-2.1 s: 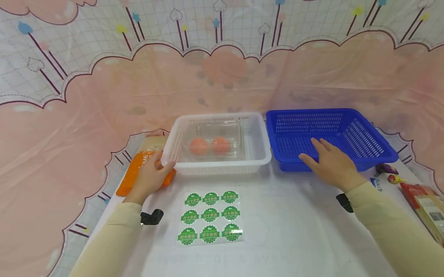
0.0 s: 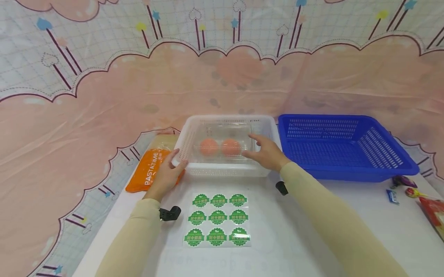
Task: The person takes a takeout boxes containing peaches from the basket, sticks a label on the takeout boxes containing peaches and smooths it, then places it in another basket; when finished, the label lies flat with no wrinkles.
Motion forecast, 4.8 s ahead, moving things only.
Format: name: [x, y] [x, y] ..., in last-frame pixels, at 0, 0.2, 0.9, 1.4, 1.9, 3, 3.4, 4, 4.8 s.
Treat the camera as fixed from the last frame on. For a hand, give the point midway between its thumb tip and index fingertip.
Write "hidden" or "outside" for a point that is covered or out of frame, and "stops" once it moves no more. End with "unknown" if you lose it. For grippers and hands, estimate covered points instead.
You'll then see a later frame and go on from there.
clear takeout box of peaches: [222, 141] [222, 141] [221, 141] [222, 142] [222, 142] [226, 139] [231, 136] [240, 131] [254, 136]
right hand: [240, 143] [238, 144] [238, 141] [239, 139] [239, 142] [242, 136] [248, 130] [260, 124] [282, 131]

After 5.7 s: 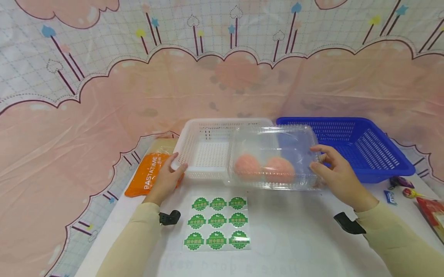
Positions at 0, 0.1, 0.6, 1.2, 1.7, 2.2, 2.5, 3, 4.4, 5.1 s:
clear takeout box of peaches: [275, 157] [278, 160] [289, 174] [298, 186] [298, 193] [294, 196] [290, 198] [289, 200] [295, 205] [296, 202]
right hand: [305, 156] [309, 161] [325, 174] [336, 188] [337, 195] [330, 198] [324, 198] [323, 200] [325, 203] [323, 200]

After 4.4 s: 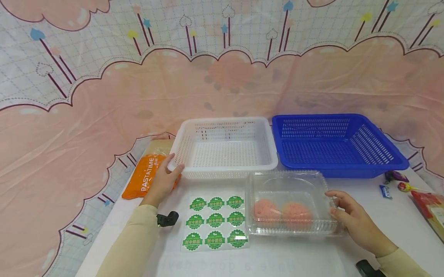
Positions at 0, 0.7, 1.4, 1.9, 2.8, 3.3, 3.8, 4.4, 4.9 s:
left hand: [174, 158] [174, 158] [175, 157] [175, 157] [170, 176] [180, 193] [186, 199] [189, 202] [192, 202]
right hand: [322, 200] [319, 197] [319, 196] [325, 195] [299, 189] [266, 187] [240, 193] [222, 205] [214, 222]

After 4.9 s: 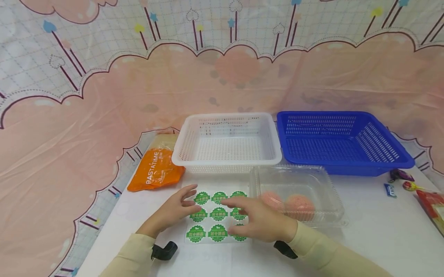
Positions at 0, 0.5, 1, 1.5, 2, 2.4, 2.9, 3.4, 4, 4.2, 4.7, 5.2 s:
sheet of green labels: [219, 215] [219, 215] [219, 215] [221, 215] [217, 216] [212, 216] [211, 215] [210, 216] [211, 217] [212, 215] [211, 212] [209, 211]
round green label sticker: [202, 199] [202, 199] [202, 199] [204, 198] [203, 199] [200, 198] [200, 197] [196, 200] [198, 199] [198, 196] [196, 190] [192, 187]
left hand: [196, 196] [193, 195] [194, 193] [195, 194] [194, 195] [191, 195] [190, 195] [187, 196] [187, 198] [187, 198] [188, 189] [189, 186]
right hand: [218, 216] [217, 230] [221, 241] [222, 243] [220, 242] [219, 238] [217, 235] stops

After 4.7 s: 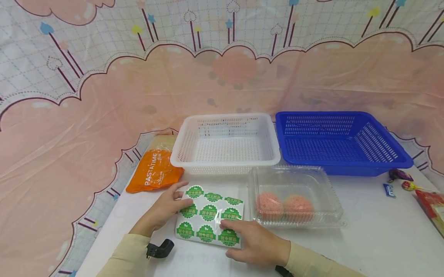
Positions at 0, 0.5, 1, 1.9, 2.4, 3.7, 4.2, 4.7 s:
sheet of green labels: [210, 214] [208, 212] [205, 209] [210, 210] [211, 209] [214, 207] [210, 204] [207, 202]
round green label sticker: [195, 192] [191, 188] [187, 186] [196, 185] [197, 185] [205, 181] [215, 182] [241, 179]
left hand: [187, 191] [188, 187] [185, 185] [194, 183] [196, 183] [194, 182] [188, 180] [184, 178]
right hand: [217, 237] [218, 236] [220, 232] [203, 197] [202, 191] [205, 186] [216, 185] [245, 182]

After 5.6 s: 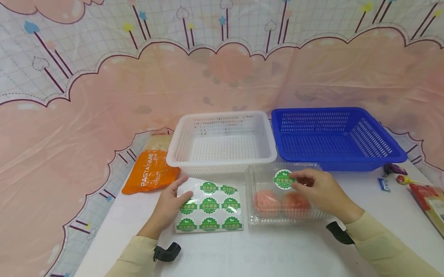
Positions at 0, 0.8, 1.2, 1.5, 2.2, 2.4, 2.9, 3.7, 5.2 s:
left hand: [186, 183] [193, 188] [193, 191] stops

